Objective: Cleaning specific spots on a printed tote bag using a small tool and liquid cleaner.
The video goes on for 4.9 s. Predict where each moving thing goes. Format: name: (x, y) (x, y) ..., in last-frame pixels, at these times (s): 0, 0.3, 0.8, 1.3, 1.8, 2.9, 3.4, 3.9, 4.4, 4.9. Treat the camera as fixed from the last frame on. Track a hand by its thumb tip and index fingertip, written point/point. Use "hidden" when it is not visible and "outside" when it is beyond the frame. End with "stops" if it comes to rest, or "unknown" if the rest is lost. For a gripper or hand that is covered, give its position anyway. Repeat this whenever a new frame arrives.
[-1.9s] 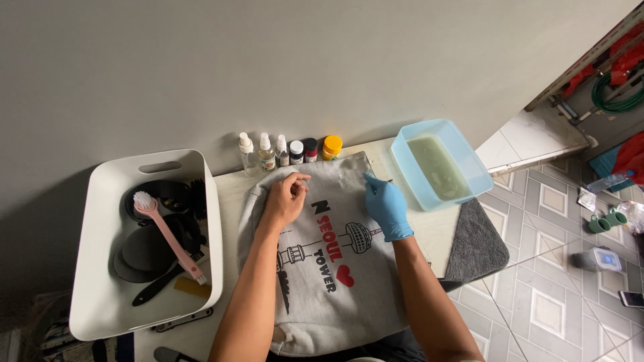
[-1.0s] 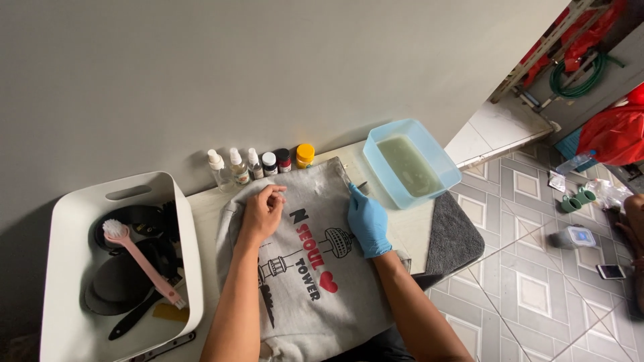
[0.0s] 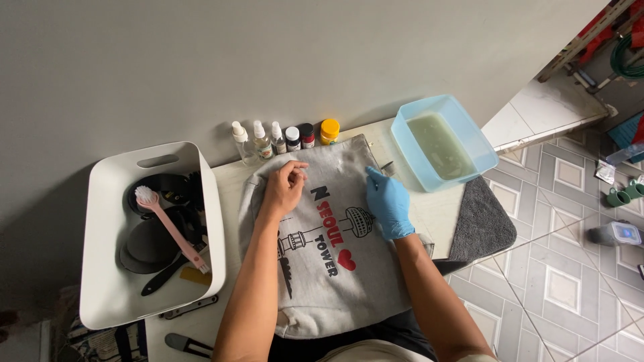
small white toothbrush: (366, 167) (376, 164) (375, 172) (355, 175) (365, 156) (381, 176) (378, 174) (375, 174) (373, 190) (365, 194)
right hand: (368, 180)/(366, 169) (379, 179)/(377, 168) (381, 186)/(379, 175) (367, 189)/(363, 179) (370, 171)/(368, 161) (386, 194)/(384, 182) (383, 190)/(381, 179) (378, 188)/(378, 177) (381, 206)/(379, 192) (374, 211)/(370, 198)

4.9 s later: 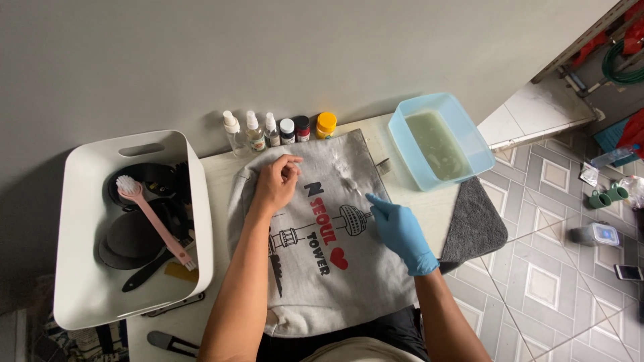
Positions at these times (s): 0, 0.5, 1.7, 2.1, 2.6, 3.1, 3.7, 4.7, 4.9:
small white toothbrush: (362, 193) (357, 191) (387, 190) (367, 195) (364, 197) (379, 201) (368, 206) (369, 207) (382, 203)
right hand: (371, 211)/(367, 197) (367, 209)/(363, 196) (391, 212)/(390, 196) (375, 215)/(372, 200) (375, 219)/(371, 203) (386, 223)/(383, 207) (376, 228)/(374, 212) (379, 232)/(375, 215) (387, 224)/(383, 207)

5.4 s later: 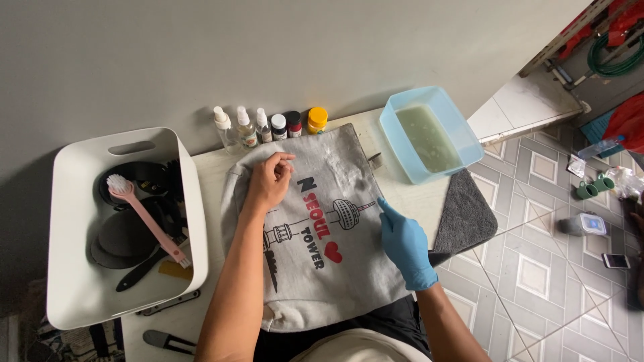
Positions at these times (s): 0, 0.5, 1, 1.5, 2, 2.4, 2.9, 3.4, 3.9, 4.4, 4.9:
small white toothbrush: (374, 194) (383, 196) (365, 211) (363, 213) (373, 214) (372, 214) (362, 220) (360, 215) (356, 210) (374, 220) (391, 210)
right hand: (381, 216)/(378, 199) (390, 221)/(387, 202) (377, 232)/(372, 214) (377, 236)/(370, 218) (380, 239)/(377, 219) (385, 240)/(379, 222) (377, 245)/(370, 225) (375, 239)/(368, 220) (371, 232)/(364, 214) (387, 246)/(380, 227) (400, 236)/(395, 216)

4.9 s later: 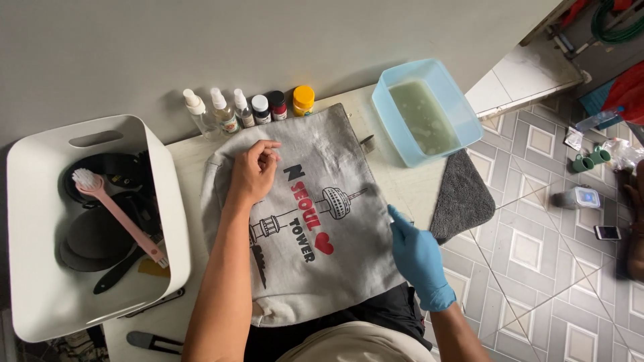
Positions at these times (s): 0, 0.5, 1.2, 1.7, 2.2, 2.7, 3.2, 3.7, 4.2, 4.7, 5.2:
small white toothbrush: (383, 201) (374, 205) (434, 126) (429, 133) (360, 222) (374, 217) (362, 223) (377, 215) (379, 205) (378, 200) (360, 205)
right hand: (393, 228)/(387, 207) (385, 230)/(381, 208) (446, 145)/(443, 129) (445, 156)/(437, 138) (377, 246)/(369, 225) (389, 242)/(380, 217) (381, 254)/(368, 227) (391, 244)/(383, 216) (390, 231)/(382, 208) (391, 226)/(383, 203) (377, 228)/(367, 208)

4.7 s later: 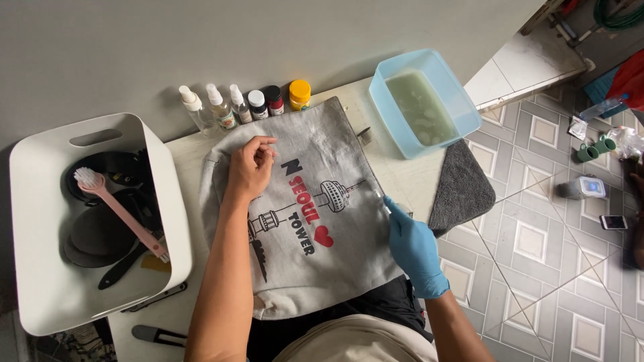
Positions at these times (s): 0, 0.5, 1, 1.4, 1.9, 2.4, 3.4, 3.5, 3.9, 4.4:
small white toothbrush: (378, 193) (361, 198) (360, 234) (384, 216) (371, 227) (365, 229) (374, 229) (391, 226) (377, 235) (377, 238)
right hand: (391, 219)/(384, 196) (378, 221)/(367, 202) (381, 261)/(367, 238) (396, 242)/(387, 218) (390, 247)/(377, 229) (389, 251)/(376, 232) (393, 257)/(384, 235) (408, 249)/(401, 235) (394, 261)/(386, 240) (396, 263)/(386, 244)

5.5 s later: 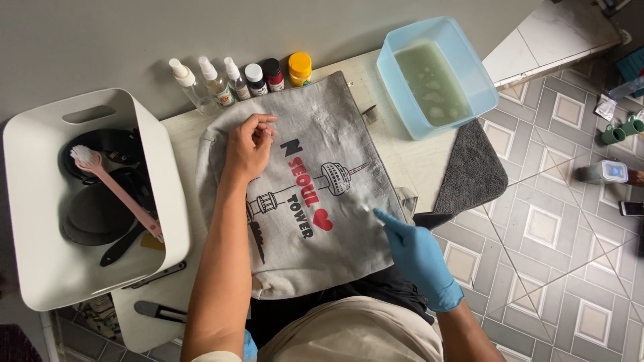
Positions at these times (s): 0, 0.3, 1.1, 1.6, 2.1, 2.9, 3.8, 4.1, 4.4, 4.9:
grey N Seoul Tower tote bag: (300, 191) (300, 191) (295, 185) (293, 191) (273, 138) (282, 143) stops
small white toothbrush: (368, 208) (381, 194) (380, 188) (377, 190) (383, 188) (431, 84) (359, 180) (377, 165) (378, 158) (366, 173)
left hand: (266, 131)/(275, 122) (266, 131)/(276, 121) (296, 107)/(288, 91) (286, 97)/(284, 86) (268, 5)/outside (320, 147)/(319, 135) (318, 141)/(323, 132) stops
right hand: (388, 230)/(377, 213) (395, 221)/(388, 196) (396, 218)/(389, 192) (394, 219)/(387, 196) (396, 216)/(389, 190) (445, 99)/(438, 85) (378, 202)/(370, 182) (386, 190)/(382, 171) (386, 186)/(384, 163) (380, 199)/(376, 182)

